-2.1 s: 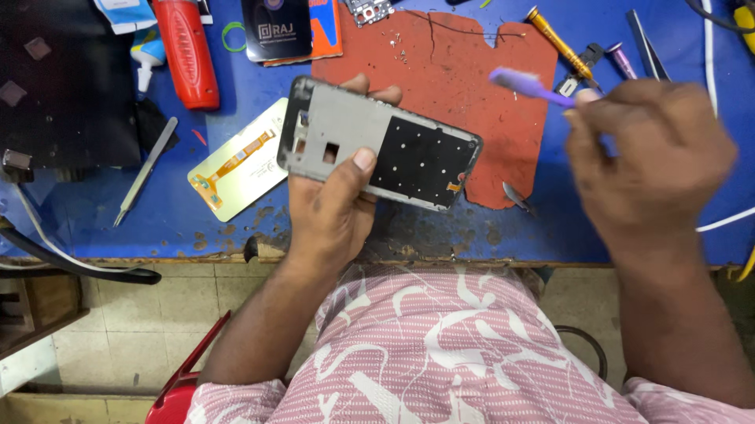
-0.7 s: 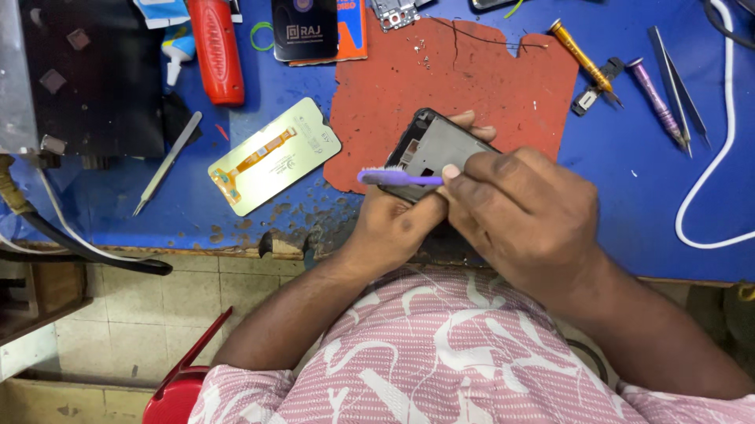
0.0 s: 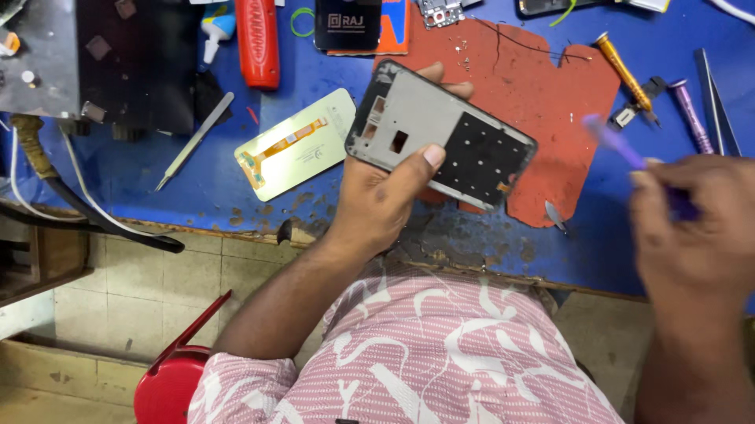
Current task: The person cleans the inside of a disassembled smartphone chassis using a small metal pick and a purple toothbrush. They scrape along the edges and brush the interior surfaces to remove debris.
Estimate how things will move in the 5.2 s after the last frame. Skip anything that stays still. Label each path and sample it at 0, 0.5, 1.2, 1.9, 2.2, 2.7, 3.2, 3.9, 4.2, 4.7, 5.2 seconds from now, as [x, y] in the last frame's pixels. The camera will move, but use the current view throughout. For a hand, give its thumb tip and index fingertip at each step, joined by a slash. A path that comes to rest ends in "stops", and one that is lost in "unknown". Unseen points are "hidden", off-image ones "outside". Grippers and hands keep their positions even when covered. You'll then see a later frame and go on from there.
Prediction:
gray and black smartphone chassis: [440, 134] [448, 136] [363, 138] [361, 149] [363, 151] [364, 154] [327, 133] [470, 145] [490, 151] [488, 162] [472, 165]
purple toothbrush: [639, 165] [627, 166] [647, 151] stops
small metal blade pick: [556, 217] [556, 217] [551, 227] [515, 133] [523, 100] [597, 167] [476, 281] [672, 135] [655, 144] [630, 159] [606, 173]
left hand: [437, 152]/[430, 80] [433, 175]/[406, 61] [382, 200]/[310, 85] [371, 206]/[310, 96] [382, 210]/[317, 97] [374, 207]/[320, 93] [339, 175]/[270, 71] [489, 205]/[437, 91] [508, 203]/[460, 89] [450, 191]/[446, 101] [429, 214]/[424, 117]
right hand: [645, 184]/[657, 187] [635, 180]/[636, 176] [566, 234]/[564, 215] [540, 148]/[537, 139] [550, 102]/[542, 96] [628, 166]/[610, 156] [489, 266]/[488, 257] [685, 147]/[684, 119] [670, 180]/[676, 177] [653, 216]/[649, 209] [602, 169]/[620, 169]

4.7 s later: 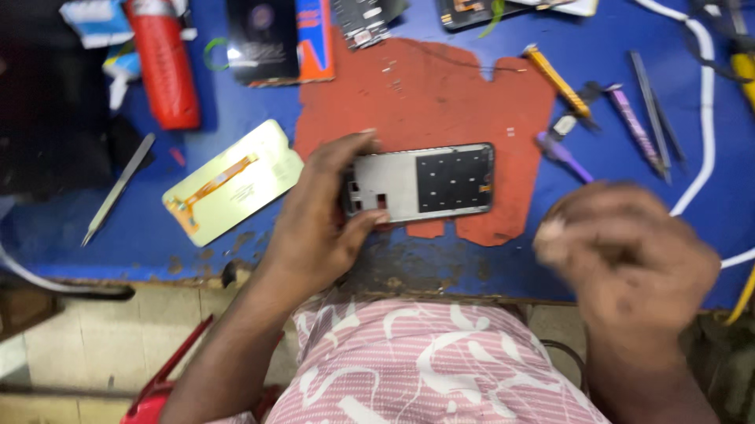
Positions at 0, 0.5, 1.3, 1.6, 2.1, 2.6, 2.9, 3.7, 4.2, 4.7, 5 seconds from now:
gray and black smartphone chassis: [418, 184] [403, 189] stops
small metal blade pick: [544, 166] [520, 180] [440, 175] [410, 172] [409, 169] [410, 170] [412, 168] [416, 171] [419, 173] [417, 169] [422, 173]
left hand: [384, 217]/[365, 135] [366, 240]/[346, 152] [384, 244]/[402, 208] [382, 245]/[399, 207] [382, 240]/[396, 204] [384, 239]/[398, 204] [383, 245]/[398, 204] [385, 245]/[401, 210] stops
right hand: [552, 243]/[552, 233] [522, 184]/[537, 182] [412, 179]/[409, 164] [397, 171]/[397, 161] [391, 162]/[397, 157] [395, 167]/[398, 156] [397, 167]/[400, 158] [406, 166]/[407, 155] [406, 170]/[408, 162] [404, 164]/[407, 158] [408, 169]/[412, 162]

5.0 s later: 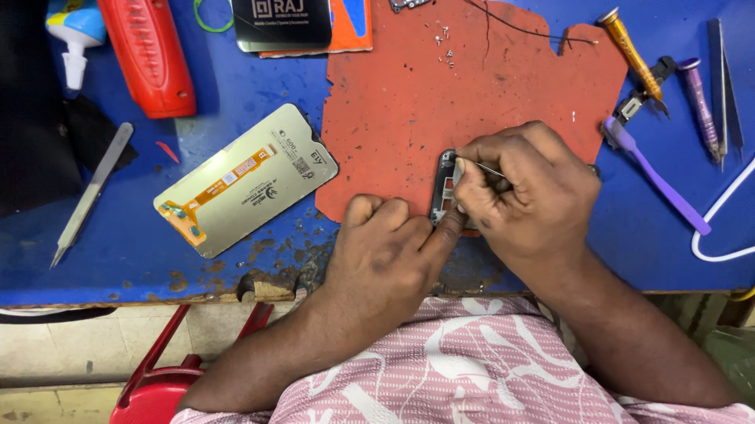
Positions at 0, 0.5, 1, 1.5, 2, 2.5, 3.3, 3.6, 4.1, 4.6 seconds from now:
small metal blade pick: [484, 167] [467, 172] [464, 173] [462, 163] [455, 168] [440, 182] hidden hidden hidden [605, 189]
left hand: [436, 249]/[459, 210] [434, 251]/[454, 217] [431, 251]/[453, 213] [433, 230]/[408, 177] [427, 227]/[396, 134] [422, 224]/[394, 130] [420, 214]/[396, 130] [419, 213]/[395, 129] [418, 215]/[396, 128] [428, 225]/[419, 125]
right hand: [464, 161]/[472, 154] [453, 174]/[461, 156] [454, 173]/[459, 157] [447, 162]/[451, 149] [442, 170]/[447, 160] [437, 184]/[442, 175] [426, 207]/[430, 197] [428, 212]/[430, 198] [437, 212]/[442, 202] [612, 185]/[618, 178]

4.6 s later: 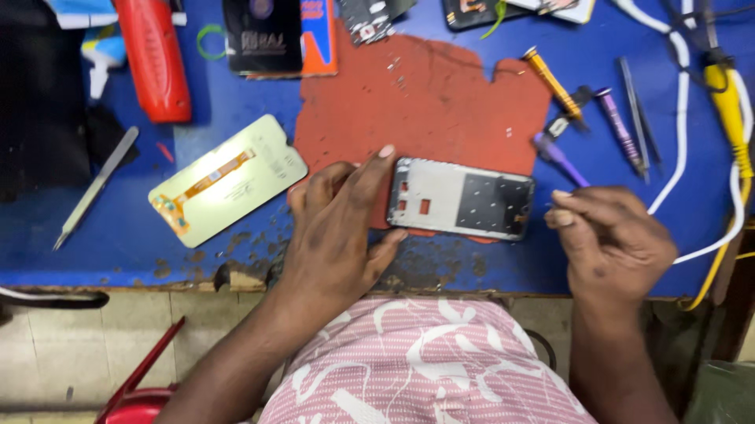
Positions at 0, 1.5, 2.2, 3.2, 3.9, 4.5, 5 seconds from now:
gray and black smartphone chassis: [460, 199] [419, 239] [416, 244] [422, 244] [423, 242] [436, 251] [495, 243]
small metal blade pick: [554, 208] [479, 182] [436, 186] [446, 180] [547, 147] hidden hidden
left hand: [401, 240]/[385, 148] [382, 174]/[434, 135] [382, 174]/[430, 143] [390, 177]/[435, 142] [374, 167]/[425, 129] [406, 162]/[467, 152] [444, 292]/[448, 167]
right hand: [560, 204]/[564, 199] [475, 189]/[486, 175] [419, 181]/[426, 168] [419, 171]/[437, 168] [552, 159]/[564, 159] [470, 327]/[476, 322] [524, 258]/[522, 249]

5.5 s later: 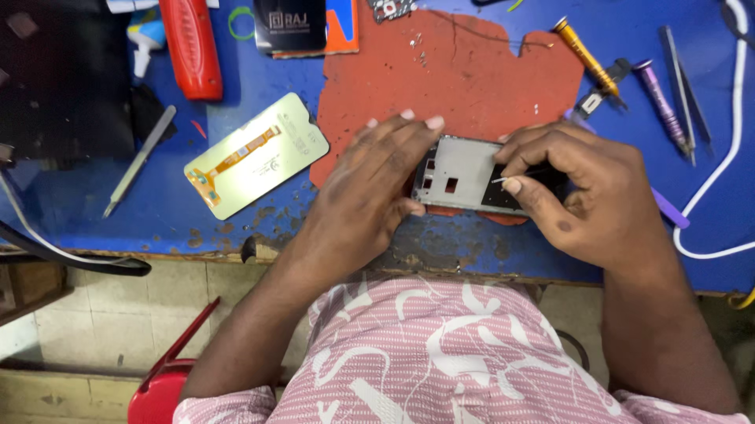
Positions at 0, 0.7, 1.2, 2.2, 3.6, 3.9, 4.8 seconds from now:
gray and black smartphone chassis: [490, 177] [476, 163] stops
purple toothbrush: [658, 201] [658, 201] [658, 201] [658, 201] [658, 201] [658, 201] [606, 143]
small metal blade pick: [501, 180] [443, 149] [422, 194] [421, 193] hidden [447, 192] [575, 218]
left hand: [422, 207]/[435, 123] [425, 215]/[408, 111] [422, 210]/[410, 114] [423, 209]/[397, 104] [419, 205]/[398, 105] [423, 208]/[401, 104] [423, 207]/[421, 107]
right hand: [509, 181]/[513, 172] [452, 161]/[445, 142] [437, 200]/[435, 186] [433, 193]/[435, 183] [435, 199]/[427, 183] [462, 193]/[463, 179] [616, 152]/[607, 137]

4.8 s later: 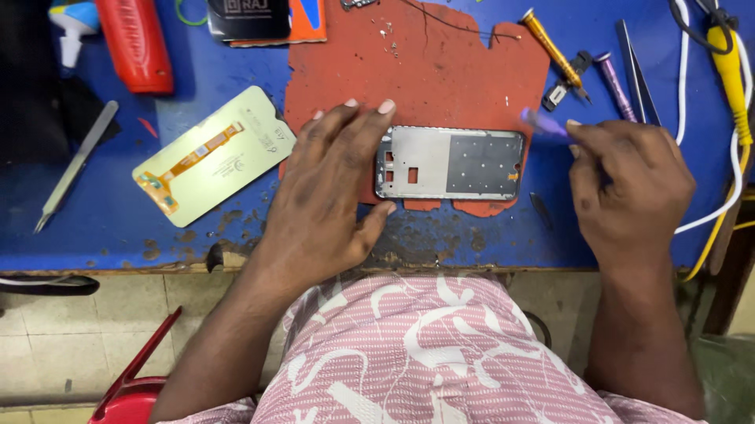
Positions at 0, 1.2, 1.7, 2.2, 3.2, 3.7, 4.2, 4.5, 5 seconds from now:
purple toothbrush: [569, 134] [412, 193] [440, 191] [422, 187] [452, 133] [459, 131] [510, 141] [401, 125] [470, 130]
left hand: [390, 206]/[382, 104] [388, 205]/[383, 103] [391, 205]/[376, 99] [392, 204]/[373, 93] [390, 208]/[354, 86] [396, 214]/[402, 166] stops
right hand: [578, 143]/[570, 129] [429, 220]/[415, 191] [465, 226]/[449, 191] [456, 213]/[437, 182] [478, 158]/[467, 133] [488, 153]/[483, 135] [530, 160]/[524, 137] [433, 145]/[424, 130] [495, 157]/[479, 135]

